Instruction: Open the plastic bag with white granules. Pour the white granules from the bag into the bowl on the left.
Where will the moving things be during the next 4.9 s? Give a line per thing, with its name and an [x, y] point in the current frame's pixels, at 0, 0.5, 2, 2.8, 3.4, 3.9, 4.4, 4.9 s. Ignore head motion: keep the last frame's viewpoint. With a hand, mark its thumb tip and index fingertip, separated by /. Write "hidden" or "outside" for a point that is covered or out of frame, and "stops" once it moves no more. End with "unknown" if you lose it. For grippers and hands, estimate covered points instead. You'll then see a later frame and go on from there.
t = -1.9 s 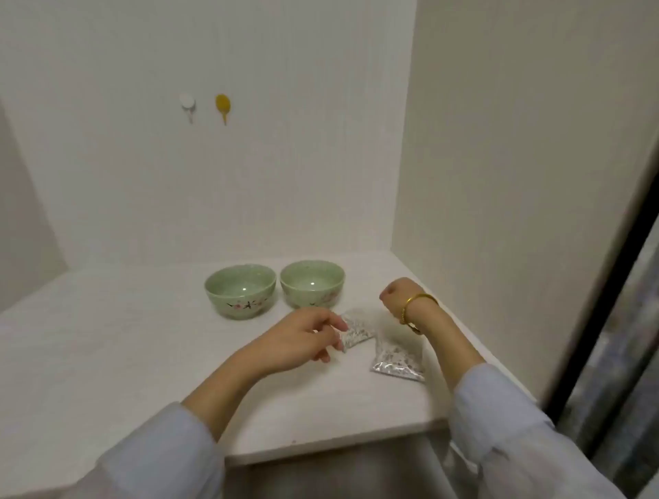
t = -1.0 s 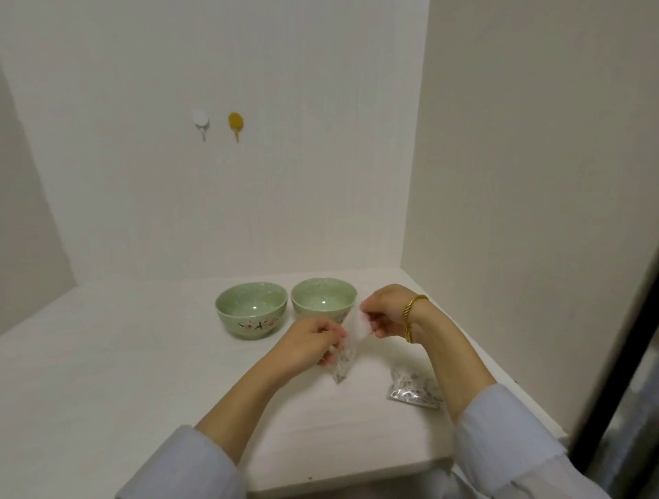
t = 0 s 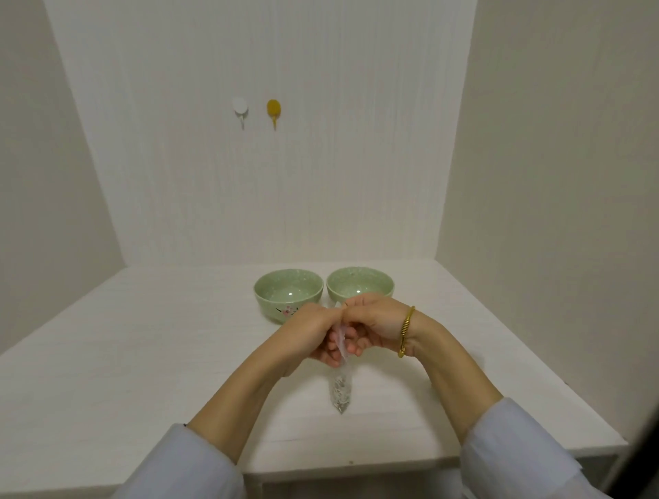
small clear zip bag for white granules: [341, 370] [340, 353] [352, 296] [389, 286] [404, 283] [396, 296] [378, 311] [373, 323]
green ceramic bowl with flower pattern: [288, 294] [288, 294] [288, 294] [289, 307] [326, 378] [342, 374] stops
left hand: [344, 329]/[357, 340] [337, 312]/[335, 331] [272, 288]/[263, 292] [265, 316]/[273, 303] [290, 356]/[320, 360] [309, 352]/[322, 366] [319, 333]/[329, 336] [307, 343]/[313, 354]
right hand: [336, 323]/[340, 332] [351, 317]/[358, 314] [363, 290]/[340, 290] [404, 277]/[376, 277] [423, 283]/[398, 275] [410, 279]/[399, 285] [400, 290]/[415, 300] [395, 292]/[407, 307]

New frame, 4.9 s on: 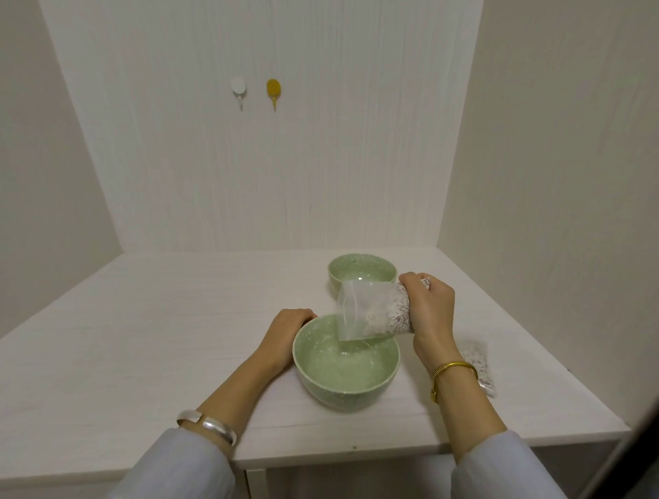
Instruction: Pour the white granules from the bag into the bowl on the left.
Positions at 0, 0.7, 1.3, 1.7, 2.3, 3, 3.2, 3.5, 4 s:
left hand: [309, 329]/[315, 341] [309, 326]/[304, 334] stops
right hand: [400, 279]/[412, 294] [398, 280]/[404, 292] [397, 281]/[402, 295] [396, 280]/[399, 296] [398, 278]/[399, 293] [401, 276]/[403, 291] stops

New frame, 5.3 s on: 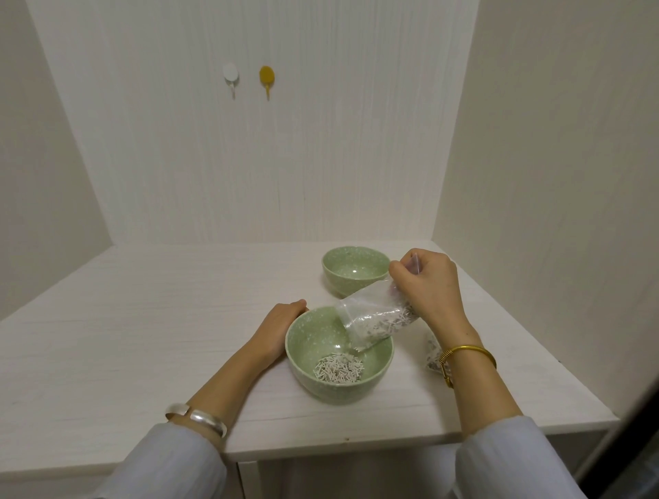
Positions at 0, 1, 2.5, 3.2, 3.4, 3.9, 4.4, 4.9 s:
right hand: [396, 266]/[397, 281] [397, 265]/[398, 279] [401, 262]/[403, 279] [400, 259]/[402, 275] [400, 259]/[402, 276] [399, 260]/[402, 275] [398, 258]/[401, 272] [398, 253]/[404, 269]

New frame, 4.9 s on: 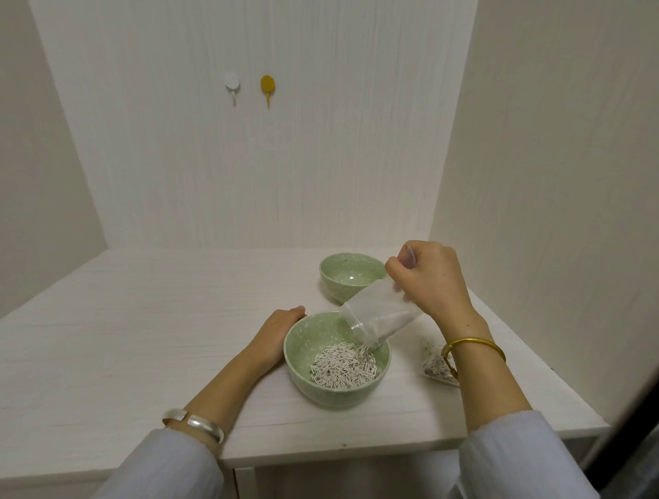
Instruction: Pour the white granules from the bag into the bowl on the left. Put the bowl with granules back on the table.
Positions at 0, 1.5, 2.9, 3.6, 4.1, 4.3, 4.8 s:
small clear zip bag for white granules: [382, 309] [348, 332] [358, 303] [383, 284] [395, 322] stops
green ceramic bowl with flower pattern: [337, 359] [338, 361] [338, 361] [338, 361] [338, 361] [338, 359] [314, 330]
left hand: [303, 318]/[297, 332] [358, 320]/[353, 308] [335, 271]/[331, 263] [308, 279]/[313, 280] [296, 325]/[308, 323] [297, 347]/[305, 354] [293, 351]/[310, 328]
right hand: [395, 261]/[401, 276] [327, 271]/[347, 277] [354, 312]/[346, 306] [387, 300]/[373, 293] [412, 313]/[401, 315] [405, 311]/[403, 306] [399, 311]/[399, 305]

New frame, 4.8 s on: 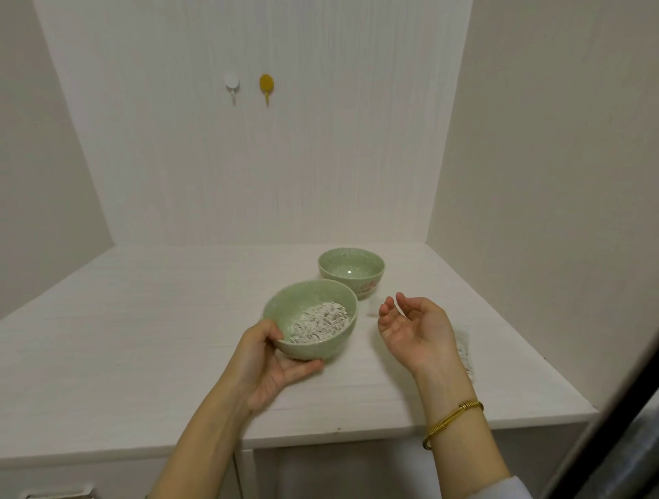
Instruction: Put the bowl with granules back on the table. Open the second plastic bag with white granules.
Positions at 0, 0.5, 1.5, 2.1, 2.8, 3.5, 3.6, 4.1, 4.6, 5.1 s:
small clear zip bag for white granules: [378, 307] [378, 307] [378, 307] [378, 307] [378, 307] [403, 297] [387, 284] hidden hidden hidden
small clear zip bag for white granules: [462, 354] [462, 354] [462, 354] [462, 354] [462, 354] [417, 341] [404, 331] [344, 313] [328, 325] [350, 331]
green ceramic bowl with flower pattern: [310, 319] [298, 306] [276, 276] [281, 272] stops
left hand: [290, 340]/[308, 319] [284, 325]/[297, 304] [267, 283]/[257, 278] [271, 277]/[263, 274] [380, 322]/[355, 305] [398, 326]/[395, 324] [379, 308]/[379, 307] [331, 275]/[336, 287] [330, 295]/[328, 304] [346, 298]/[344, 308]
right hand: [393, 302]/[393, 296] [390, 304]/[388, 299] [384, 300]/[381, 292] [387, 302]/[384, 294] [450, 311]/[463, 310] [390, 323]/[429, 269] [378, 322]/[414, 261] [334, 323]/[366, 250] [315, 338]/[325, 286] [352, 289]/[361, 313]

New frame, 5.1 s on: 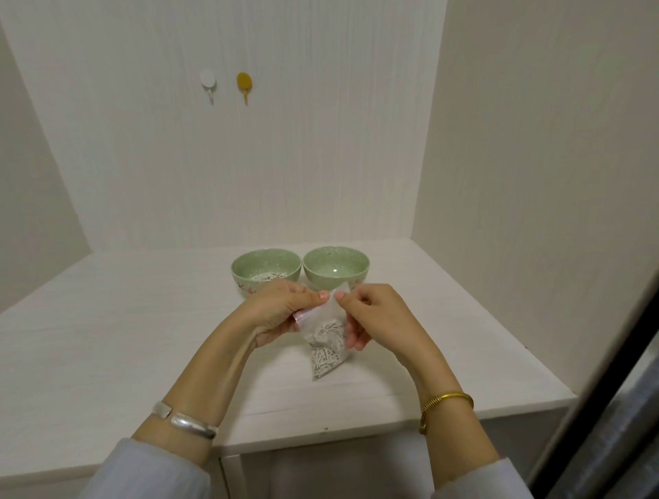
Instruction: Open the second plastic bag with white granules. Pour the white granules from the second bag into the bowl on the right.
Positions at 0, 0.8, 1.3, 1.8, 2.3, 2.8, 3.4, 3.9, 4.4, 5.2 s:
small clear zip bag for white granules: [326, 331] [326, 337] [326, 340] [333, 339] [336, 339] [336, 337] [327, 330] [336, 306] [352, 305] [391, 303]
left hand: [329, 297]/[328, 307] [338, 297]/[336, 320] [329, 309]/[331, 325] [338, 299]/[340, 319] [335, 296]/[343, 319] [335, 297]/[345, 318] [313, 280]/[300, 295] [327, 260]/[325, 276] [331, 259]/[332, 277] [329, 278]/[325, 276]
right hand: [334, 288]/[345, 311] [331, 289]/[330, 318] [337, 307]/[333, 320] [332, 295]/[337, 317] [330, 292]/[344, 311] [338, 303]/[348, 312] [351, 306]/[361, 316] [367, 294]/[338, 313] [362, 302]/[336, 301] [387, 321]/[388, 317]

